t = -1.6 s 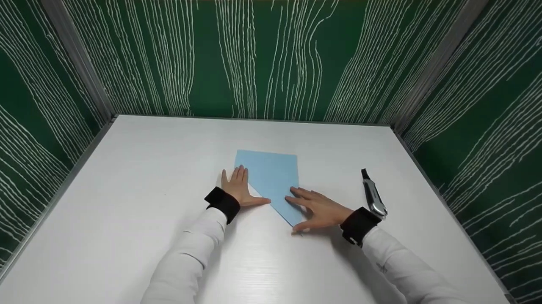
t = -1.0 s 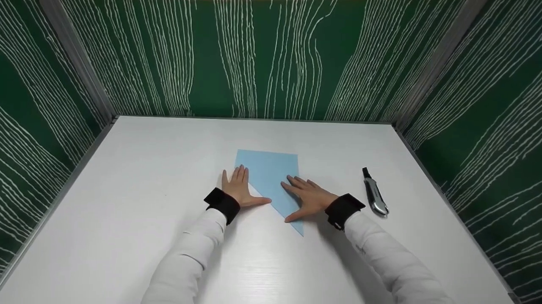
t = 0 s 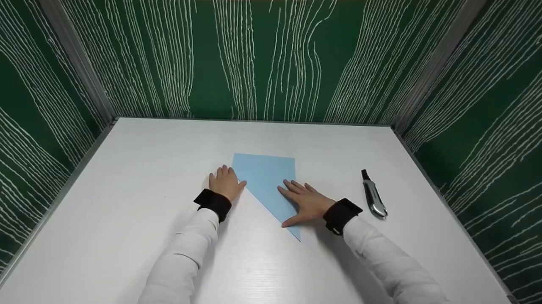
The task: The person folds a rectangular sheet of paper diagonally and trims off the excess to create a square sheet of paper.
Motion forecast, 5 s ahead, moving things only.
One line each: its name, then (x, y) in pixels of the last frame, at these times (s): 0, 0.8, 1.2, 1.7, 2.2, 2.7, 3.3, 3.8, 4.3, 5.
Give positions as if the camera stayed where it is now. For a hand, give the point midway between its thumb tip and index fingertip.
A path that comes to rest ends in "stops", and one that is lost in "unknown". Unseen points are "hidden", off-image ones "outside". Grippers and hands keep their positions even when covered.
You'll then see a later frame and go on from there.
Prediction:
light blue paper sheet: (269, 182) (266, 185) (266, 185) (266, 185) (269, 182) (273, 181) (277, 182) (276, 183) (277, 184) (280, 199)

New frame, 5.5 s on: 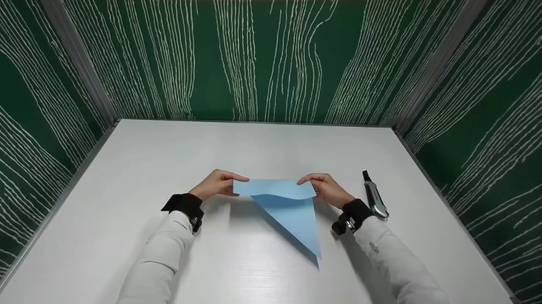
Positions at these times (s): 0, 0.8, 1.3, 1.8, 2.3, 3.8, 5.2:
light blue paper sheet: (284, 203) (283, 203) (281, 206) (282, 208) (280, 209) (283, 217) (275, 215)
left hand: (251, 180) (260, 178) (259, 180) (264, 183) (274, 185) (284, 189) (278, 189)
right hand: (314, 180) (308, 179) (305, 182) (305, 183) (302, 183) (290, 190) (304, 190)

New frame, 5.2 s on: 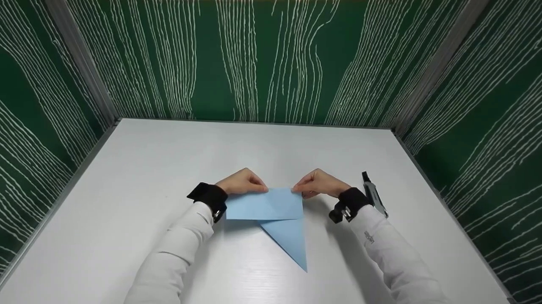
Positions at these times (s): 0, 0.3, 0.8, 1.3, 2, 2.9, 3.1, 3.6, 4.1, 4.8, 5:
left hand: (278, 189) (277, 189) (269, 193) (268, 190) (266, 189) (254, 186) (252, 186) (249, 184) (249, 183) (260, 183) (272, 186)

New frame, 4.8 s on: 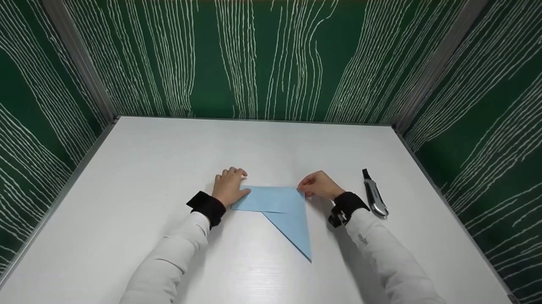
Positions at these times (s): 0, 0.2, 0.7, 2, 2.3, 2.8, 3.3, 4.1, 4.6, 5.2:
left hand: (259, 182) (272, 184) (285, 192) (287, 193) (282, 192) (268, 191) (262, 192) unknown
right hand: (309, 188) (310, 188) (309, 187) (288, 195) (289, 195) (299, 194) (310, 194) (314, 194) (313, 198) (307, 207)

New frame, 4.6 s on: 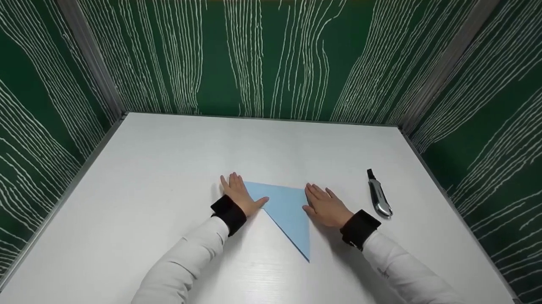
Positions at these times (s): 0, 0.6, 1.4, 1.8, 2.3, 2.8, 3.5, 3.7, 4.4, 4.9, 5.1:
light blue paper sheet: (282, 208) (278, 207) (272, 218) (272, 215) (273, 203) (279, 195) (271, 190) stops
left hand: (266, 186) (270, 179) (287, 191) (290, 190) (289, 187) (288, 185) unknown
right hand: (317, 196) (311, 205) (287, 206) (290, 200) (295, 188) (299, 183) (299, 183) (298, 183) (301, 182) (346, 176) (368, 178)

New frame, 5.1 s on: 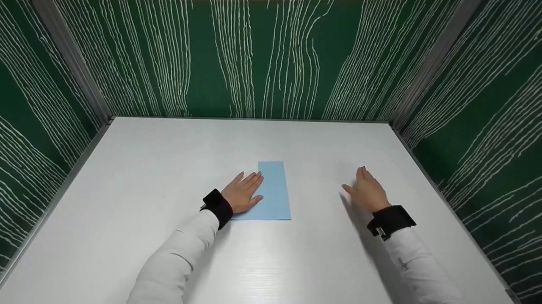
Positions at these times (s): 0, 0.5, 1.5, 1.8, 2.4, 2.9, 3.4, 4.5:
black and silver utility knife: (373, 192) (372, 191) (369, 186) (353, 188) (310, 212) (297, 230) stops
right hand: (363, 176) (379, 189) (379, 190) (363, 193) (324, 213) (314, 230) stops

